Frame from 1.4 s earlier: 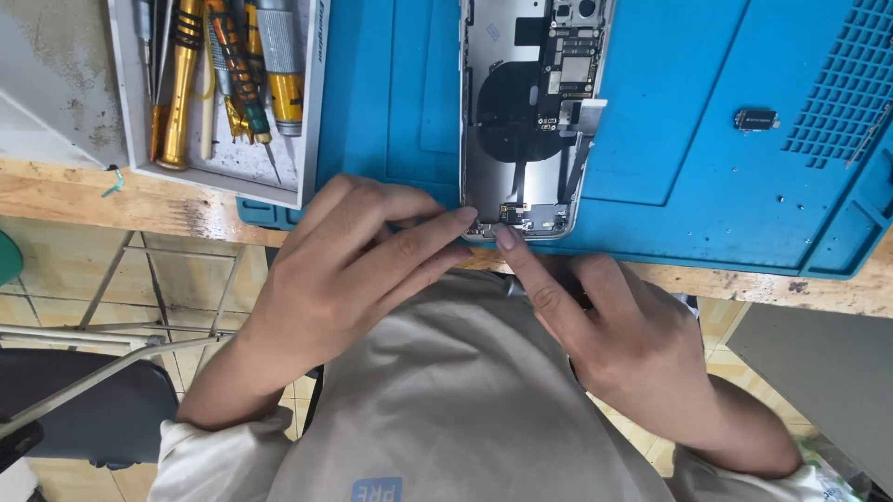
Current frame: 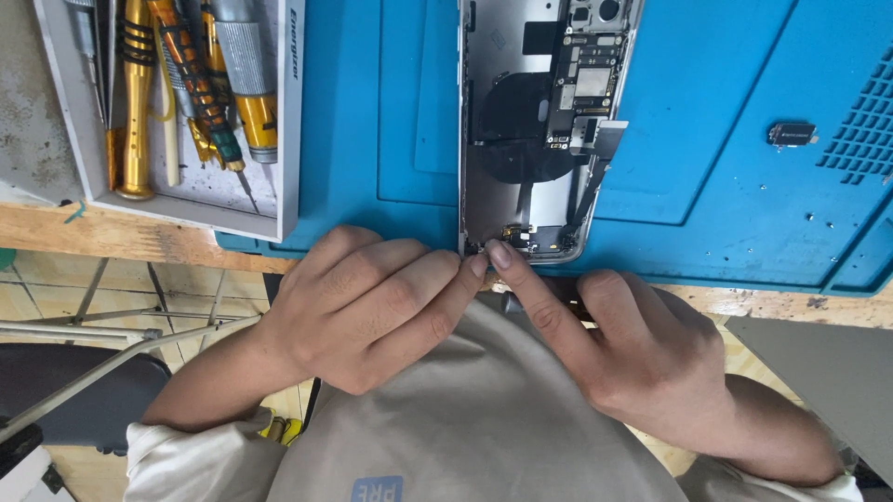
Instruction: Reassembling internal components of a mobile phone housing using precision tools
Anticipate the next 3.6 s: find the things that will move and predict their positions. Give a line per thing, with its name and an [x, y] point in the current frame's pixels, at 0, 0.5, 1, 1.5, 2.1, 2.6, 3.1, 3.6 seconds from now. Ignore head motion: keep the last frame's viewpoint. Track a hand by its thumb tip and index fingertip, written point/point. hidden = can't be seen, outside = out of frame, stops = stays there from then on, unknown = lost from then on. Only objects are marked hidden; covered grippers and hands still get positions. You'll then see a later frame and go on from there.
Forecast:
precision screwdriver with silver cap: [547, 304] [569, 326] [576, 323] [577, 322] [579, 321] [587, 315] [562, 319] [545, 324]
left hand: [452, 284]/[479, 262] [500, 263]/[491, 247] [520, 253]/[511, 244] [524, 243]/[511, 244] [523, 248]/[508, 241] [530, 248]/[513, 247] [502, 262]/[497, 256] [447, 297]/[464, 268]
right hand: [539, 281]/[505, 254] [560, 272]/[531, 269] [561, 272]/[535, 268] [566, 271]/[537, 266] [565, 270]/[540, 263] [571, 270]/[545, 257] [558, 285]/[514, 261] [539, 288]/[503, 264]

